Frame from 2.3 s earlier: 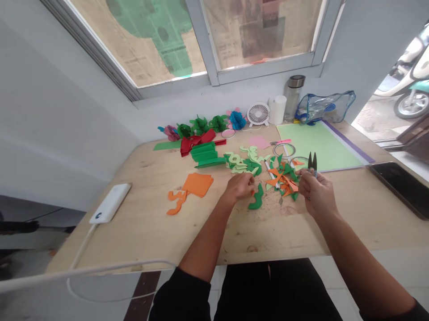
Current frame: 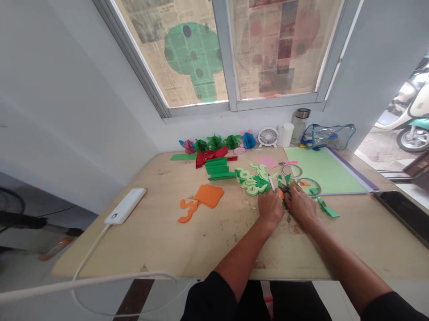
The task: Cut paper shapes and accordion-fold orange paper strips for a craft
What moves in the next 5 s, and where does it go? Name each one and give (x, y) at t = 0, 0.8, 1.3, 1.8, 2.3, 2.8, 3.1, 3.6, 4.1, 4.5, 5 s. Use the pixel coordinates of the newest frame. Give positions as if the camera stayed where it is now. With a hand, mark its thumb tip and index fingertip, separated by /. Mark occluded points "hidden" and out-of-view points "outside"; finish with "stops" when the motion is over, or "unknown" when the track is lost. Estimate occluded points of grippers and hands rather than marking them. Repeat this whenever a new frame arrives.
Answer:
metal thread snips: (285, 190) hidden hidden hidden hidden (293, 193) stops
curved dark green paper cutout: (266, 220) (266, 220) (265, 210) (257, 192) (257, 192) hidden hidden hidden hidden hidden hidden
pile of green and orange paper scraps: (287, 187) (287, 189) (293, 195) (287, 189) (292, 189) (295, 199) (297, 202) (293, 201) (303, 206) (299, 197) (295, 196)
thin tape roll: (308, 186) (308, 186) (308, 186) (308, 186) (308, 186) (308, 186) (308, 186) (308, 186) (305, 186) (309, 182) (314, 178)
left hand: (279, 200)/(279, 196) (271, 194)/(270, 185) (268, 214)/(267, 207) (251, 200)/(252, 202) (252, 205)/(256, 197) (284, 184)/(286, 174) (291, 186)/(292, 183) (276, 178)/(279, 174) (305, 193)/(308, 188) (308, 208)/(303, 206) (314, 212)/(314, 206)
right hand: (286, 194)/(288, 192) (286, 195)/(289, 196) (277, 202)/(272, 199) (281, 202)/(276, 195) (277, 202)/(275, 194) (309, 203)/(307, 199) (305, 188)/(301, 184) (301, 191)/(297, 187) (313, 184)/(313, 183) (320, 181)/(319, 181) (321, 179)/(320, 182)

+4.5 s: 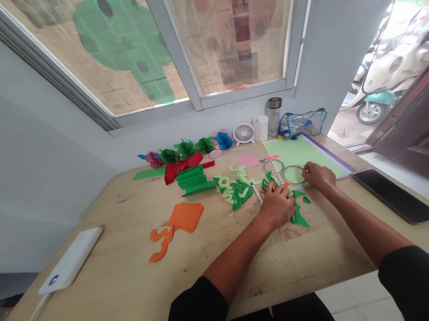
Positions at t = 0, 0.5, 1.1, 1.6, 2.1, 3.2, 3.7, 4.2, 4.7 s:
metal thread snips: (280, 201) (280, 201) (280, 201) (280, 201) (280, 201) (280, 201) (282, 205) (283, 209) (301, 198)
pile of green and orange paper scraps: (287, 196) (283, 196) (285, 199) (283, 196) (286, 200) (281, 200) (274, 198) (282, 202) (285, 204)
left hand: (297, 207)/(292, 204) (304, 211)/(303, 203) (308, 219)/(306, 215) (302, 209)/(299, 211) (281, 196)/(281, 197) (256, 196)/(258, 191) (264, 205)/(268, 198) (269, 198)/(272, 195) (269, 195)/(277, 186)
right hand: (305, 173)/(303, 172) (306, 171)/(305, 174) (307, 175)/(306, 175) (304, 176)/(303, 176) (292, 182)/(289, 184) (300, 200)/(296, 199) (278, 204)/(280, 205) (286, 207)/(287, 205) (315, 200)/(307, 196)

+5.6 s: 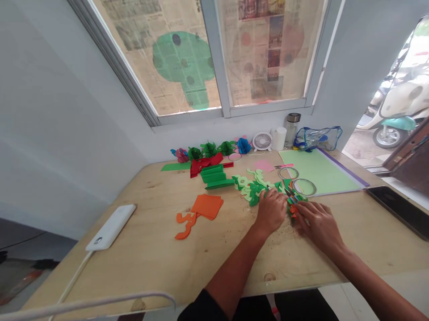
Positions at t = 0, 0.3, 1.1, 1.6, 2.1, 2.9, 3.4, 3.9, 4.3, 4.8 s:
pink paper piece: (264, 166) (264, 166) (270, 154) (278, 153) stops
stack of orange paper: (208, 206) (208, 206) (208, 206) (208, 206) (210, 206) (220, 211) stops
left hand: (284, 203)/(288, 201) (267, 213)/(270, 216) (243, 225)/(251, 223) (226, 218)/(231, 218) (204, 211)/(198, 206) (216, 223)/(217, 222) (218, 220)/(215, 223) (214, 220)/(215, 220) stops
right hand: (296, 212)/(293, 207) (277, 179)/(276, 177) (272, 154)/(272, 149) (268, 174)/(265, 171) (251, 246)/(245, 250) (244, 241)/(239, 241) (249, 223)/(245, 224) (227, 217)/(227, 212) (226, 215)/(228, 215) (228, 214)/(230, 216)

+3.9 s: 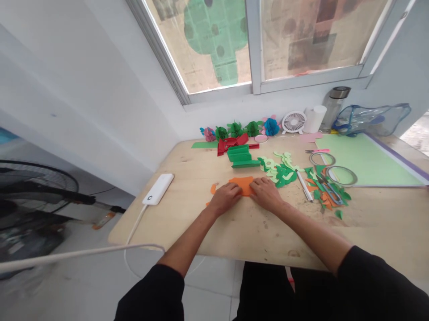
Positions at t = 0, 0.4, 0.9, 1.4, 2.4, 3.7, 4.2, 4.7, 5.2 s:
left hand: (240, 195)/(240, 195) (237, 195)/(240, 192) (237, 195)/(240, 193) (234, 188)/(237, 191) (235, 189)/(235, 180) (234, 187)/(234, 175) (234, 188)/(235, 174) (233, 188)/(240, 178) (239, 182)/(244, 182)

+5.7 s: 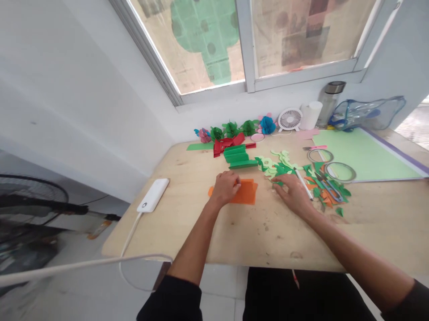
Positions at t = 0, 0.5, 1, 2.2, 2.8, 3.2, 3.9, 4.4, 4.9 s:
creased orange paper strip: (242, 193) (244, 203) (250, 213) (260, 220) (262, 220) (262, 218) (265, 232) (253, 221) (241, 235)
creased orange paper strip: hidden hidden hidden hidden (258, 197) (257, 208) (253, 220) (232, 205) (220, 213)
left hand: (238, 186)/(240, 187) (241, 192)/(243, 194) (254, 200)/(252, 205) (244, 202)/(247, 198) (251, 203)/(249, 200) (254, 210)/(253, 208) (249, 221)/(242, 219) (225, 213)/(219, 213) (214, 217)/(208, 214)
right hand: (276, 184)/(271, 182) (329, 186)/(324, 185) (336, 192)/(332, 191) (267, 210)/(260, 213) (269, 207)/(263, 216) (269, 214)/(261, 207) (274, 210)/(266, 208) (268, 220)/(262, 217) (237, 217)/(234, 203)

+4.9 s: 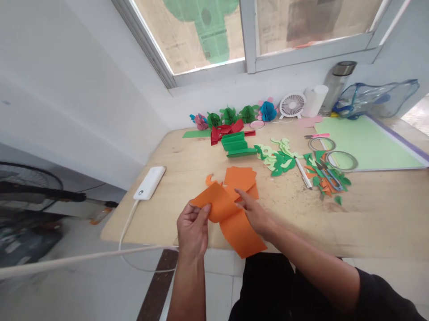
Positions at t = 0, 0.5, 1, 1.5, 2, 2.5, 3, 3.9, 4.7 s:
creased orange paper strip: (239, 223) (273, 230) (300, 231) (297, 224) (297, 226) stops
creased orange paper strip: (217, 202) (233, 177) (234, 176) (231, 168) (227, 167) stops
stack of orange paper: (241, 180) (241, 180) (241, 180) (249, 175) (242, 169) (247, 175) (241, 171) (243, 173) (241, 177)
left hand: (210, 205)/(204, 202) (245, 198)/(242, 189) (244, 200)/(244, 192) (244, 187)/(240, 176) (236, 179)/(237, 166) (238, 178)/(237, 183) (247, 180)/(248, 179) (238, 172)/(238, 178) (218, 186)/(219, 180)
right hand: (235, 206)/(231, 191) (263, 208)/(258, 210) (292, 204)/(289, 207) (291, 203)/(287, 204) (291, 205)/(287, 206) stops

